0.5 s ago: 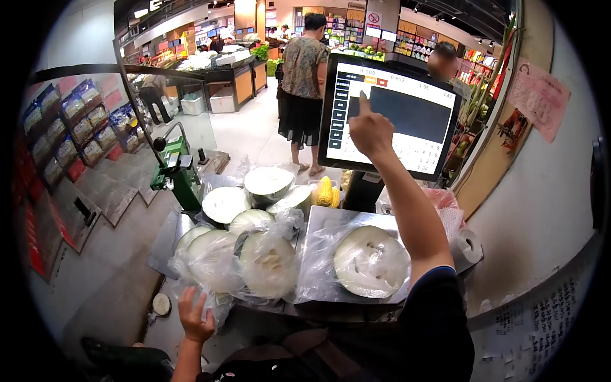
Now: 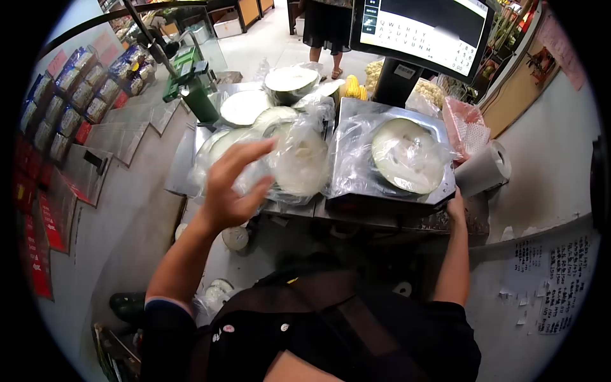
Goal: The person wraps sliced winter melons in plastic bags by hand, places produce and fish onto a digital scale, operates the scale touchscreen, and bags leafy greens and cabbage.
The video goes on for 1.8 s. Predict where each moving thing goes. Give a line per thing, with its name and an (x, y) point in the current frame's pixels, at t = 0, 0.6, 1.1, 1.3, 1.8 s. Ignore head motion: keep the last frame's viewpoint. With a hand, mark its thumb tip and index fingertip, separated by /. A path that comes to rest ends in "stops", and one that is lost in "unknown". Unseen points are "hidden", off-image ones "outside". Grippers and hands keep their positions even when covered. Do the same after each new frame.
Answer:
bagged winter melon slice: (407, 157) (402, 157) (311, 169) (215, 176) (156, 150)
left hand: (266, 181)/(272, 145) (355, 166)/(354, 160) (302, 127)/(313, 119) (201, 122)/(218, 108) (148, 126)/(144, 128)
right hand: (449, 196)/(449, 180) (455, 209)/(455, 208) (318, 151)/(312, 99) (215, 147)/(201, 133) (156, 144)/(169, 126)

